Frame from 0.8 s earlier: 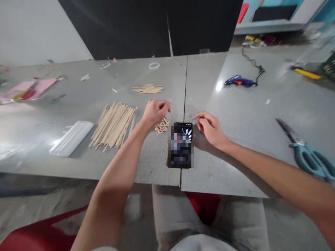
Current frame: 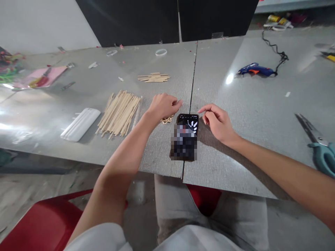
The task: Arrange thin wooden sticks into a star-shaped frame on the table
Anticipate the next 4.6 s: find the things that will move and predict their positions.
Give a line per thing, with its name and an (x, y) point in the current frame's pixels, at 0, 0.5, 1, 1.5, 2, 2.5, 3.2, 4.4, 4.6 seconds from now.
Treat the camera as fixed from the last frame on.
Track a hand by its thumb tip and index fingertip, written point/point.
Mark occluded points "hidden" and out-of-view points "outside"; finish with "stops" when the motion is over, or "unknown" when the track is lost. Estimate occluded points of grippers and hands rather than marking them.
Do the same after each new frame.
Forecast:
left hand: (182, 101)/(172, 110) (180, 97)/(171, 108) (176, 92)/(167, 103) (177, 96)/(172, 107) (180, 99)/(173, 109) (182, 101)/(175, 109) (177, 100)/(173, 107) (171, 92)/(167, 100) (169, 92)/(165, 99)

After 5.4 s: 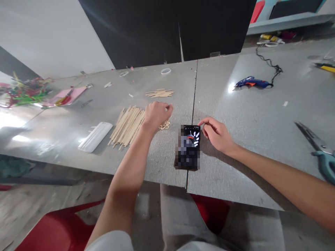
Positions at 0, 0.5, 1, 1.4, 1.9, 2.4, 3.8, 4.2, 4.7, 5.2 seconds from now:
left hand: (170, 105)/(167, 113) (174, 109)/(171, 113) (174, 110)/(173, 111) (173, 110)/(173, 111) (175, 110)/(173, 112) (174, 110)/(174, 112) (177, 109)/(174, 114) (174, 110)/(171, 113) (178, 111)/(173, 112) (181, 115)/(179, 115)

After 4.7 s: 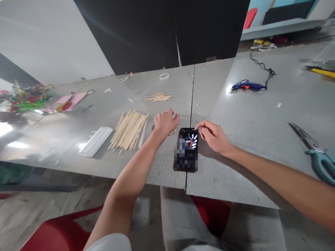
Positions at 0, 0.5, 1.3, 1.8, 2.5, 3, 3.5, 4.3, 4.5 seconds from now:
left hand: (177, 115)/(172, 115) (180, 118)/(178, 118) (170, 110)/(168, 113) stops
right hand: (199, 130)/(196, 132) (200, 130)/(196, 132) (200, 130)/(196, 133) (201, 131)/(195, 135) (201, 162)/(193, 166) stops

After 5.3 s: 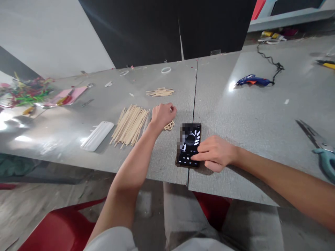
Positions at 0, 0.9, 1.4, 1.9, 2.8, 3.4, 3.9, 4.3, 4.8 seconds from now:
long wooden stick: hidden hidden hidden hidden (147, 110) (150, 130) (141, 117) (134, 106) hidden
left hand: (173, 108)/(172, 111) (173, 108)/(171, 111) (173, 107)/(171, 111) (154, 116)/(146, 107) (143, 111)/(142, 105) (163, 110)/(153, 114) unknown
right hand: (203, 159)/(194, 162) (203, 159)/(194, 162) (203, 159)/(193, 162) (202, 159)/(192, 160) (202, 157)/(191, 158) (200, 156)/(193, 157) (199, 156)/(193, 156) (201, 153)/(194, 155) (200, 152)/(193, 154)

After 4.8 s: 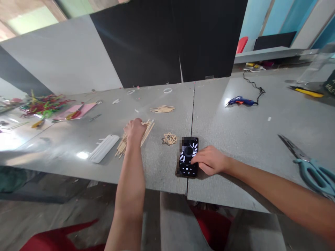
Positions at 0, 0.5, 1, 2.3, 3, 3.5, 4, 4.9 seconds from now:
wooden stick star frame: (170, 139) (170, 139) (170, 139) (170, 139) (170, 139) (170, 139) (172, 136) (176, 133)
short wooden stick: hidden hidden hidden hidden hidden (168, 86) (191, 140) (210, 121)
left hand: (145, 125)/(142, 123) (153, 121)/(152, 119) (164, 115)/(166, 113) unknown
right hand: (198, 163)/(192, 165) (198, 162)/(191, 166) (198, 162)/(191, 165) (195, 162)/(189, 164) (194, 163)/(189, 164) (193, 162)/(189, 164) (201, 138)/(192, 133) (209, 120)/(208, 121)

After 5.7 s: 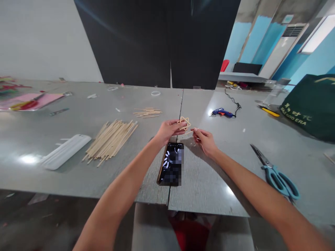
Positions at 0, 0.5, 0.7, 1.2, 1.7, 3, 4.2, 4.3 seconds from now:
wooden stick star frame: (184, 125) (188, 127) (188, 127) (187, 130) (188, 130) (187, 131) (181, 134) (181, 134)
short wooden stick: (195, 132) (193, 129) (197, 129) (192, 128) (191, 128) (189, 129) (185, 132) (184, 132)
left hand: (189, 123)/(187, 123) (193, 127)/(191, 127) (193, 127)/(191, 128) (195, 135)/(193, 134) (195, 135)/(193, 133) (195, 137)/(193, 134) (186, 140)/(182, 141) (185, 141)/(182, 141)
right hand: (193, 128)/(192, 133) (195, 128)/(194, 128) (194, 129)/(196, 127) (193, 130)/(196, 125) (193, 130)/(196, 124) (192, 131)/(194, 128) (189, 134)/(190, 134) (188, 135)/(190, 135)

